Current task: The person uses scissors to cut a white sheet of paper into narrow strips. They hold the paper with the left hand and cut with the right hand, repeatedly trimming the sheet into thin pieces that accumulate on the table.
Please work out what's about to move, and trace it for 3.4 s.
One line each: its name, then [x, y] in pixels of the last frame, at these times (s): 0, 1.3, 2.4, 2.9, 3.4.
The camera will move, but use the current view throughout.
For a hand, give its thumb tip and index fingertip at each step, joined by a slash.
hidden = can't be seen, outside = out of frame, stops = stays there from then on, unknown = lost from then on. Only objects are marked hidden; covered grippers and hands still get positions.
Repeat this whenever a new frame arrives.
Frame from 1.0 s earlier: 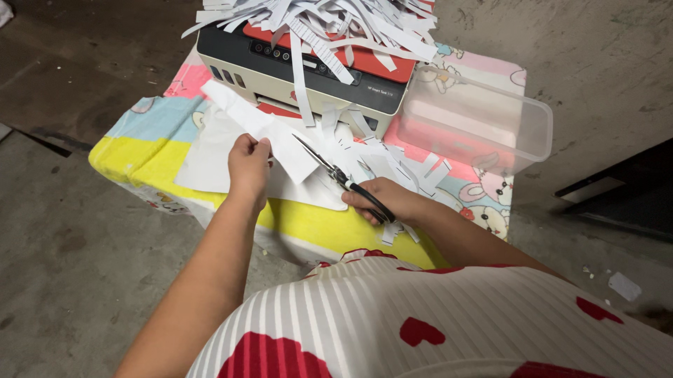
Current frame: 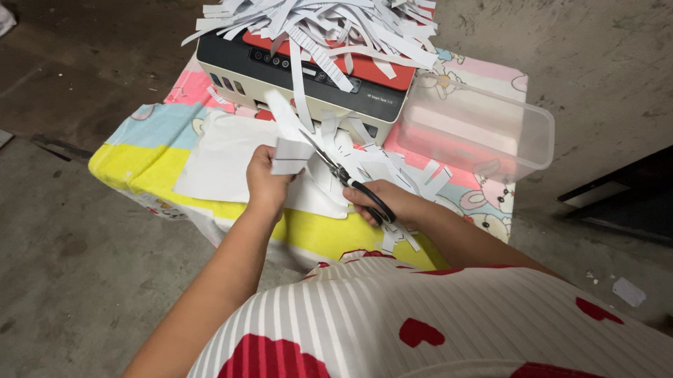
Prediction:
black-handled scissors: [348, 181] [368, 164] [342, 185] [349, 179] [371, 180]
long piece of white paper: [289, 136] [336, 164] [298, 140] [319, 144] [332, 155]
left hand: [297, 159]/[287, 157] [331, 188]/[326, 183] [302, 155]/[298, 159] [326, 170]/[322, 175] [335, 171]/[330, 176]
right hand: [343, 191]/[360, 211] [359, 166]/[366, 194] [339, 195]/[353, 218] [345, 187]/[357, 214] [366, 185]/[379, 211]

